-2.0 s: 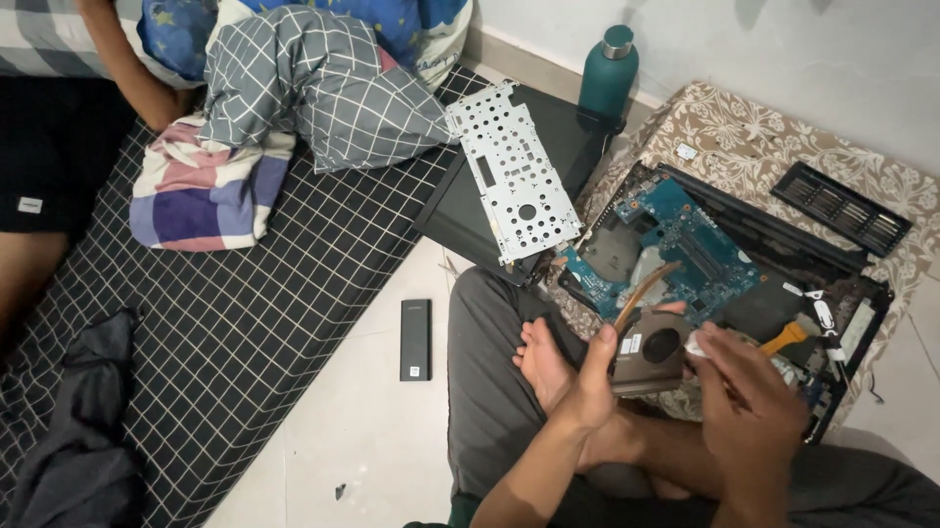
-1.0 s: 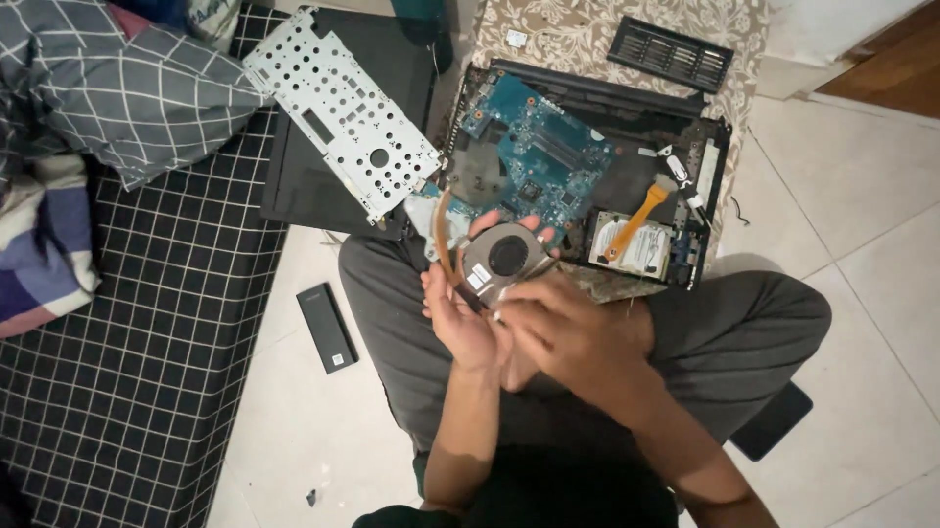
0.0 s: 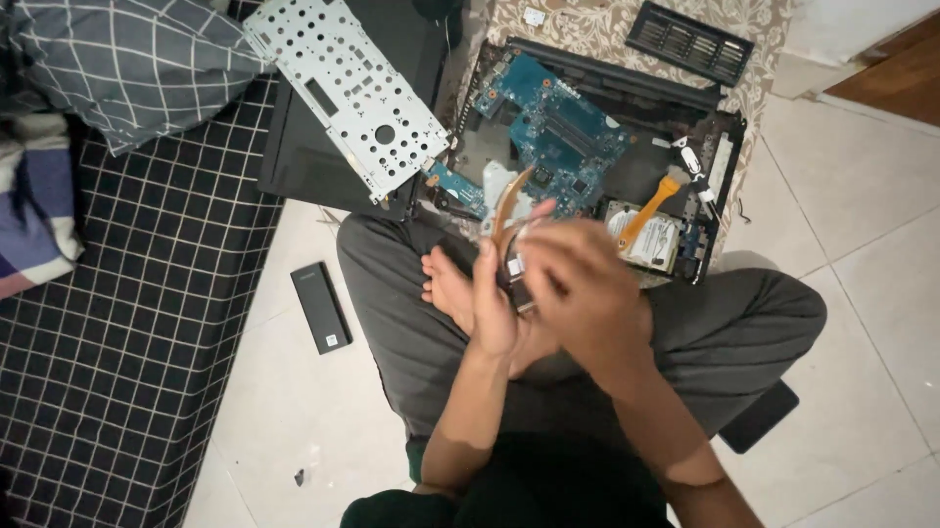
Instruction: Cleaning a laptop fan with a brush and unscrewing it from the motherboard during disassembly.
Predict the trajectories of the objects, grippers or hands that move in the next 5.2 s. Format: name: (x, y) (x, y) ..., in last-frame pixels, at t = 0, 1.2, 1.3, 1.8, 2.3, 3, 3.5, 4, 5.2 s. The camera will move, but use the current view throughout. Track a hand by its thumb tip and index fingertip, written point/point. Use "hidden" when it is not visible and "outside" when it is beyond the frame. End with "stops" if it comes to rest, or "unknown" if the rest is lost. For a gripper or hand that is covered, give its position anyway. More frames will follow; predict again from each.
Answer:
laptop cooling fan with copper heat pipe: (517, 264) (480, 279) (486, 283) (524, 286) (539, 293) (544, 322) (538, 415) (531, 447) (533, 353)
small orange-handled brush: (648, 210) (658, 219) (684, 210) (626, 328) (615, 299) (648, 336) (645, 517) outside (683, 372)
left hand: (491, 241)/(546, 208) (406, 256)/(493, 221) (415, 258)/(501, 228) (461, 260)/(548, 239) (498, 266)/(564, 233) (481, 286)/(494, 239) (463, 370)/(564, 318) (435, 398)/(551, 340) (454, 327)/(550, 278)
right hand: (546, 270)/(517, 256) (665, 230)/(645, 227) (690, 223)/(671, 218) (659, 335)/(648, 328) (618, 301)/(602, 311) (675, 344)/(658, 349) outside/(631, 465) outside/(683, 515) (717, 399)/(694, 390)

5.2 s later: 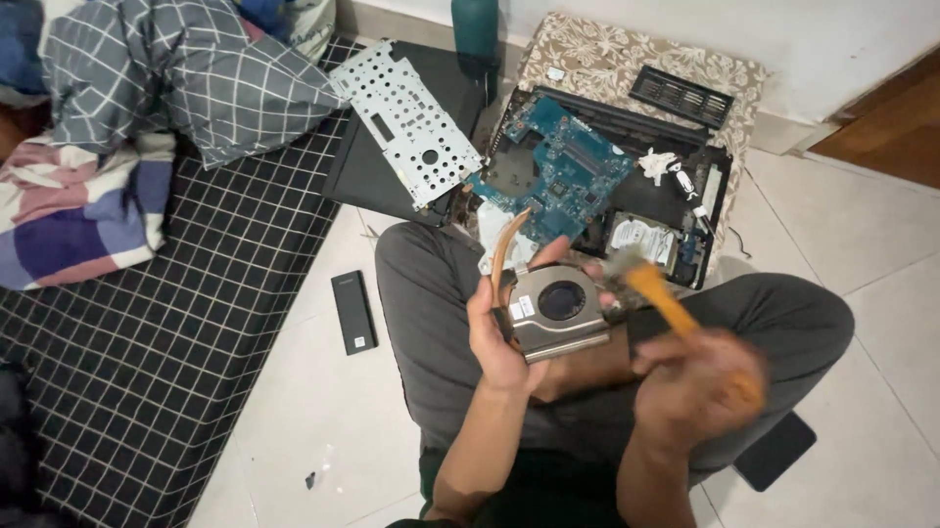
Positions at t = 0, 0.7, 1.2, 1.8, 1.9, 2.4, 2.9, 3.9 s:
laptop cooling fan with copper heat pipe: (552, 308) (557, 262) (562, 254) (568, 280) (569, 276) (569, 272) (575, 291) (579, 286)
small orange-handled brush: (681, 323) (609, 284) (592, 290) (615, 269) (616, 271) (625, 259) (611, 275) (646, 261)
left hand: (486, 280)/(569, 246) (512, 252)/(555, 205) (510, 241)/(566, 206) (523, 232)/(570, 218) (522, 228)/(577, 208) (520, 223)/(575, 208) (532, 239)/(575, 224) (532, 234)/(587, 213)
right hand: (713, 348)/(694, 348) (639, 288)/(620, 300) (620, 293)/(599, 309) (648, 274)/(627, 285) (645, 274)/(622, 289) (652, 271)/(629, 285) (650, 288)/(624, 291) (670, 289)/(643, 287)

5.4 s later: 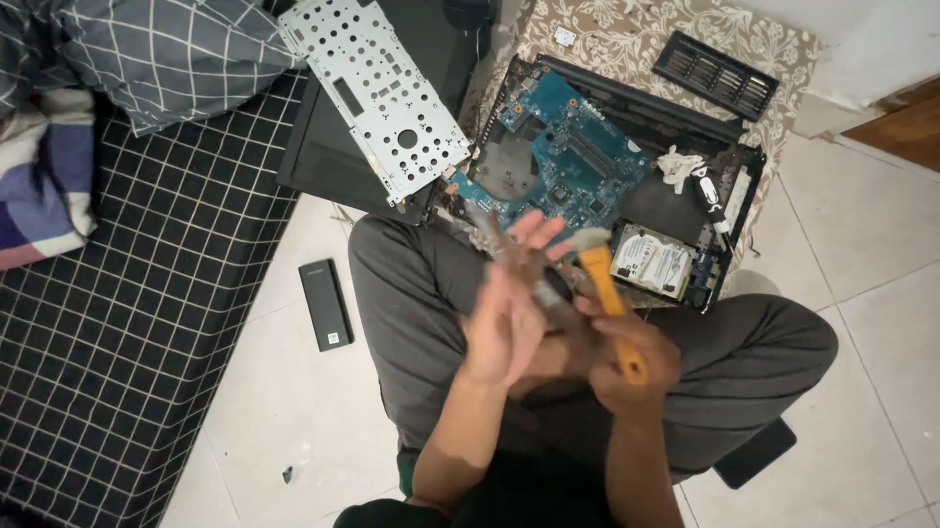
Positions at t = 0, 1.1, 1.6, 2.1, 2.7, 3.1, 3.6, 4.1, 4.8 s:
laptop cooling fan with copper heat pipe: (546, 293) (553, 275) (571, 288) (574, 288) (583, 291) (586, 295) (592, 299) (585, 303) (546, 282)
small orange-handled brush: (611, 301) (615, 333) (621, 328) (635, 314) (659, 318) (658, 322) (700, 313) (734, 306) (721, 313)
left hand: (503, 265)/(533, 217) (522, 287)/(543, 235) (532, 292)/(551, 237) (565, 309)/(576, 276) (574, 298)/(593, 292) (576, 299)/(594, 291) (578, 296)/(595, 274) (570, 298)/(590, 258) (522, 279)/(534, 245)
right hand: (577, 345)/(595, 324) (664, 351)/(628, 373) (674, 340)/(636, 372) (684, 339)/(642, 369) (727, 324)/(678, 357) (716, 328)/(678, 370) (754, 356)/(701, 363) (789, 354)/(734, 353) (793, 355)/(735, 362)

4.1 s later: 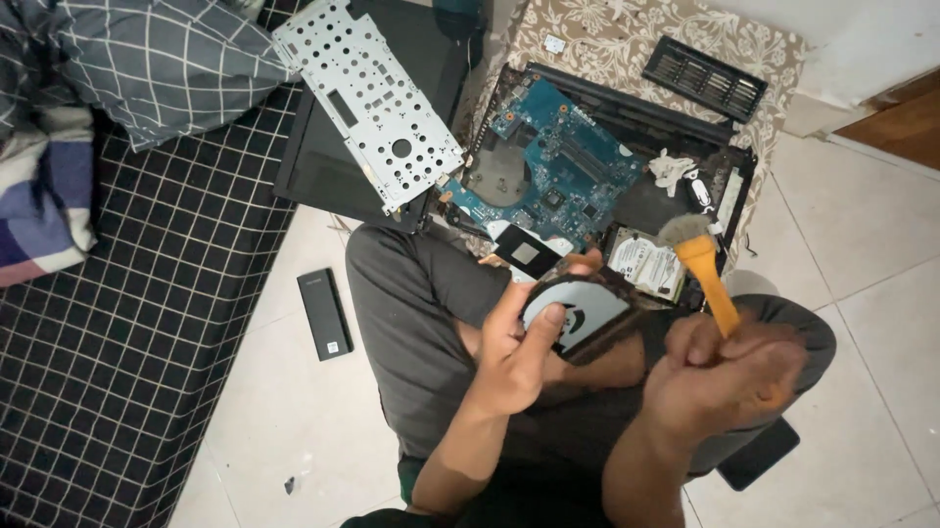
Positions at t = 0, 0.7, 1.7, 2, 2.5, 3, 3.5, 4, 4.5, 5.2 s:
laptop cooling fan with copper heat pipe: (574, 309) (535, 290) (525, 291) (529, 297) (552, 295) (571, 292) (563, 297) (569, 293) (553, 298) (549, 305)
small orange-handled brush: (723, 308) (709, 316) (687, 312) (654, 321) (691, 312) (576, 339) (646, 323) (569, 355) (648, 318) (668, 328)
left hand: (558, 305)/(578, 265) (511, 288)/(523, 253) (505, 300)/(517, 265) (509, 316)/(509, 268) (526, 296)/(487, 286) (540, 313)/(500, 303) (544, 314)/(501, 313) (537, 317)/(496, 312) (534, 313)/(490, 314) (542, 323)/(501, 326)
right hand: (777, 355)/(725, 355) (781, 357)/(726, 364) (730, 338)/(695, 369) (705, 347)/(669, 372) (720, 362)/(692, 356) (644, 362)/(612, 384) (684, 354)/(652, 371) (626, 370)/(605, 397) (657, 334)/(647, 378) (707, 368)/(668, 381)

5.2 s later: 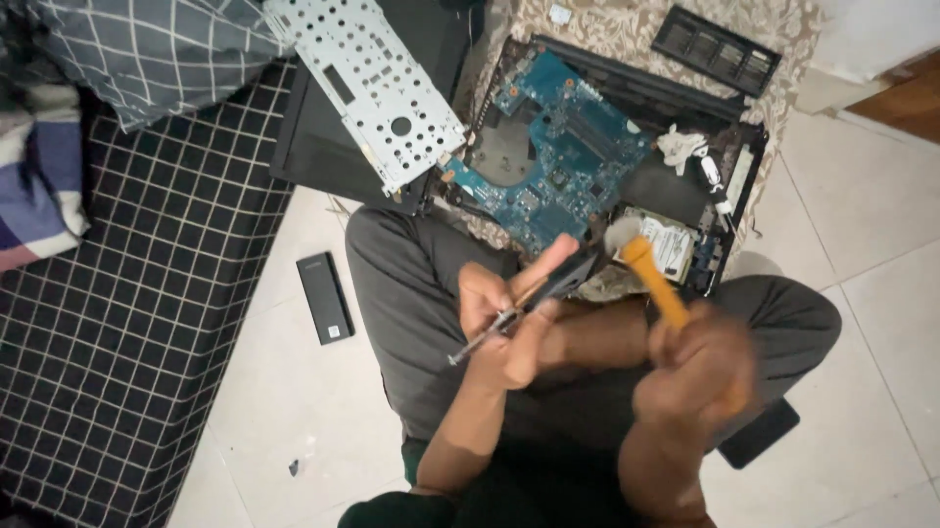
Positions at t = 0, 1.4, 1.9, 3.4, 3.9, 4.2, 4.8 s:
laptop cooling fan with copper heat pipe: (552, 285) (541, 301) (537, 295) (508, 310) (537, 316) (547, 298) (525, 300)
small orange-handled brush: (671, 308) (652, 206) (622, 201) (660, 196) (610, 228) stops
crumpled white tissue: (679, 147) (679, 147) (679, 147) (679, 147) (666, 143) (620, 194) (509, 246)
left hand: (544, 303)/(503, 306) (524, 307)/(473, 279) (534, 301)/(481, 280) (465, 242)/(493, 242) (504, 275)/(513, 264) (532, 259)/(538, 239) (524, 263)/(534, 265)
right hand: (712, 347)/(672, 361) (569, 257)/(582, 253) (559, 253)/(587, 251) (646, 243)/(644, 219) (670, 153)/(668, 132) (627, 202)/(628, 181) (527, 250)/(519, 236)

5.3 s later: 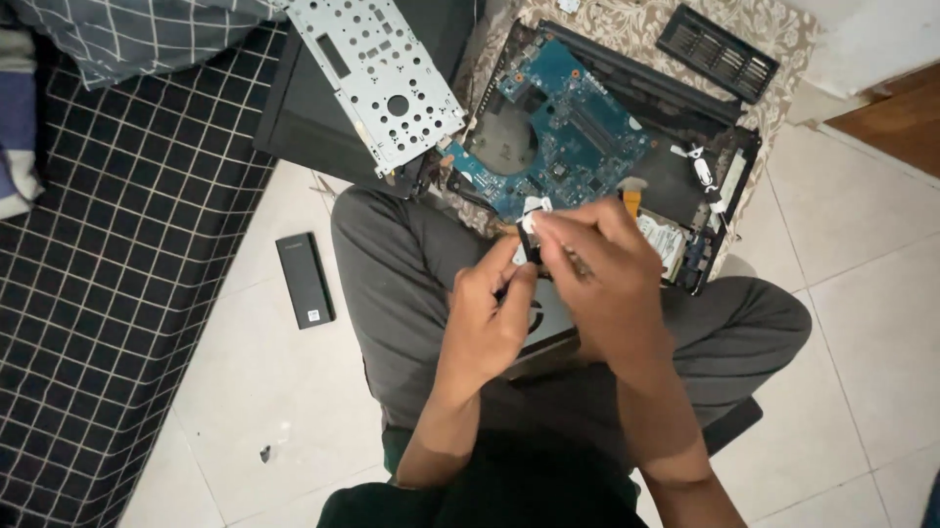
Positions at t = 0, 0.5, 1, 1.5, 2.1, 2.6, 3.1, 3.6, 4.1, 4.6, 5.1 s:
laptop cooling fan with copper heat pipe: (540, 311) (527, 305) (542, 318) (538, 305) (542, 334) (548, 318) (546, 287) (571, 254) (565, 239) (475, 248) (391, 284)
crumpled white tissue: (533, 217) (509, 251) (533, 215) (522, 242) (530, 276) (598, 263) (593, 281) (589, 296) (558, 260) (681, 202) (679, 195)
left hand: (518, 268)/(544, 259) (511, 262)/(539, 265) (520, 269)/(540, 270) (518, 268)/(544, 269) (538, 283)/(541, 308) (521, 286)/(545, 262) (525, 249)/(530, 201) (557, 295)/(503, 192) (543, 276)/(516, 194) (461, 263)/(422, 193) (363, 265)/(336, 218)
right hand: (542, 234)/(531, 221) (530, 251)/(523, 243) (539, 235)/(528, 225) (543, 241)/(525, 230) (546, 289)/(538, 272) (611, 267)/(603, 258) (567, 294)/(571, 278) (572, 310)/(568, 309) (567, 267)/(568, 274) (706, 223)/(698, 217) (725, 192)/(725, 189)

